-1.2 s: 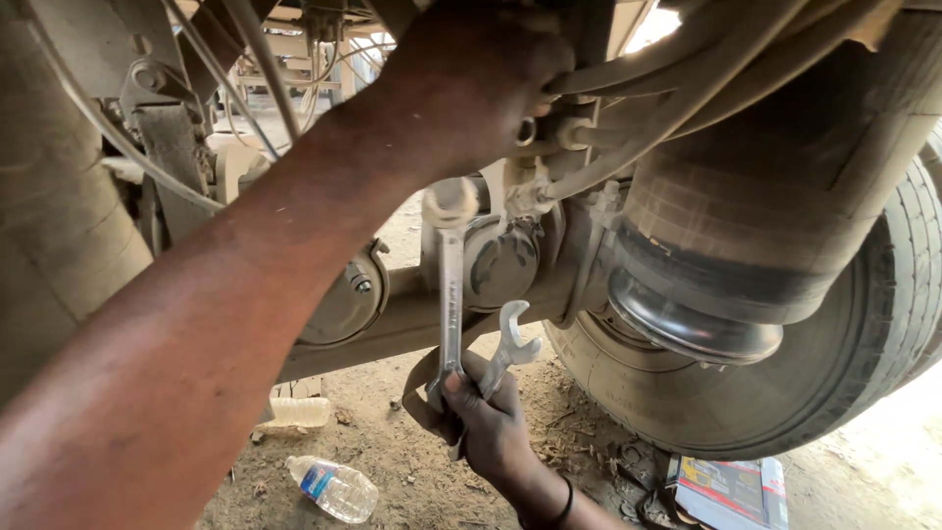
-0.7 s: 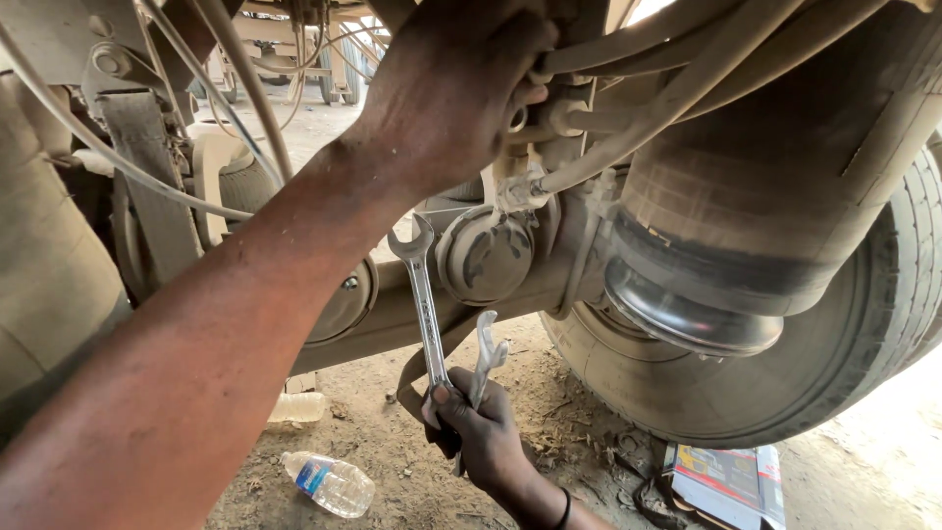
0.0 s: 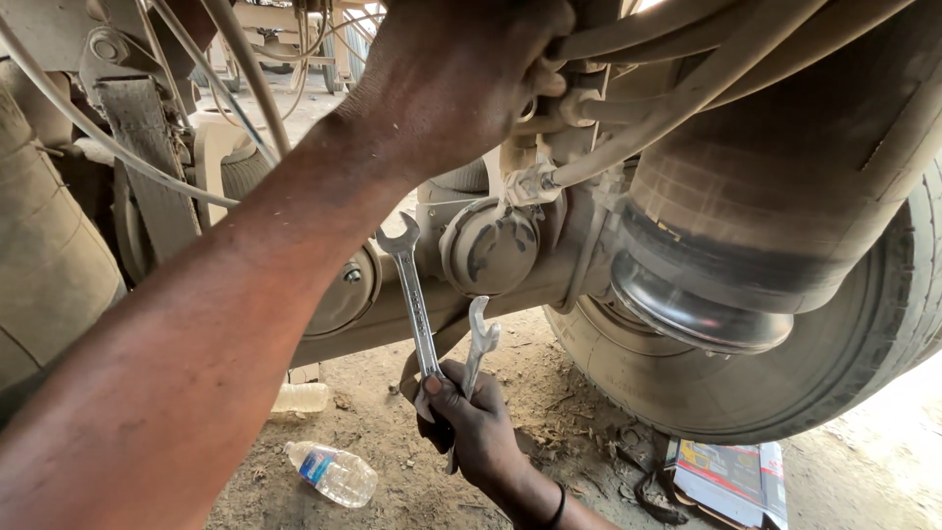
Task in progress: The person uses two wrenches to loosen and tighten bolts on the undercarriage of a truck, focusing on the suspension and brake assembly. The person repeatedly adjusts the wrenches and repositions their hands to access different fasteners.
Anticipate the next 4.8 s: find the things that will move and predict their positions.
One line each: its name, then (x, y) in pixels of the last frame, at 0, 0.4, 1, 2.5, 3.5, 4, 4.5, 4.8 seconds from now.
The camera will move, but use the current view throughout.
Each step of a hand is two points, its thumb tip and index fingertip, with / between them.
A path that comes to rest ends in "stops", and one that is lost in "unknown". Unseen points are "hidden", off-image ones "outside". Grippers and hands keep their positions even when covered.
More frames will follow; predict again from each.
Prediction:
pair of steel open-end wrenches: (445, 333) (445, 333) (442, 341) (443, 353) stops
left hand: (567, 63)/(546, 45) (572, 86)/(549, 54) (582, 56)/(554, 28) (566, 65)/(540, 34) (572, 66)/(558, 44) (560, 92)/(547, 45) (569, 85)/(547, 51) (576, 48)/(545, 42)

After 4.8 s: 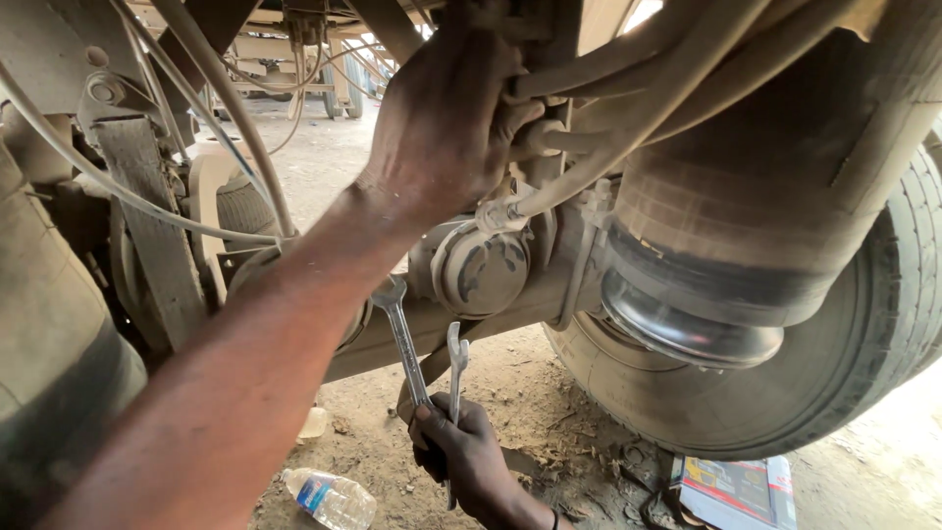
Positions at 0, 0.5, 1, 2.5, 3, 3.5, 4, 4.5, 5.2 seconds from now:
pair of steel open-end wrenches: (431, 378) (433, 379) (432, 375) (448, 379) (443, 384) (454, 378) (434, 390) (475, 384) (512, 378)
left hand: (547, 76)/(515, 72) (530, 68)/(512, 58) (539, 92)/(521, 67) (547, 122)/(541, 67) (530, 75)/(528, 37) (530, 71)/(515, 41) (531, 83)/(503, 75) (527, 132)/(493, 90) (560, 129)/(516, 83)
right hand: (420, 405)/(426, 435) (423, 409)/(428, 434) (422, 407)/(427, 433) (440, 406)/(444, 434) (436, 411)/(440, 443) (446, 407)/(446, 440) (426, 422)/(424, 444) (467, 423)/(471, 449) (494, 409)/(491, 425)

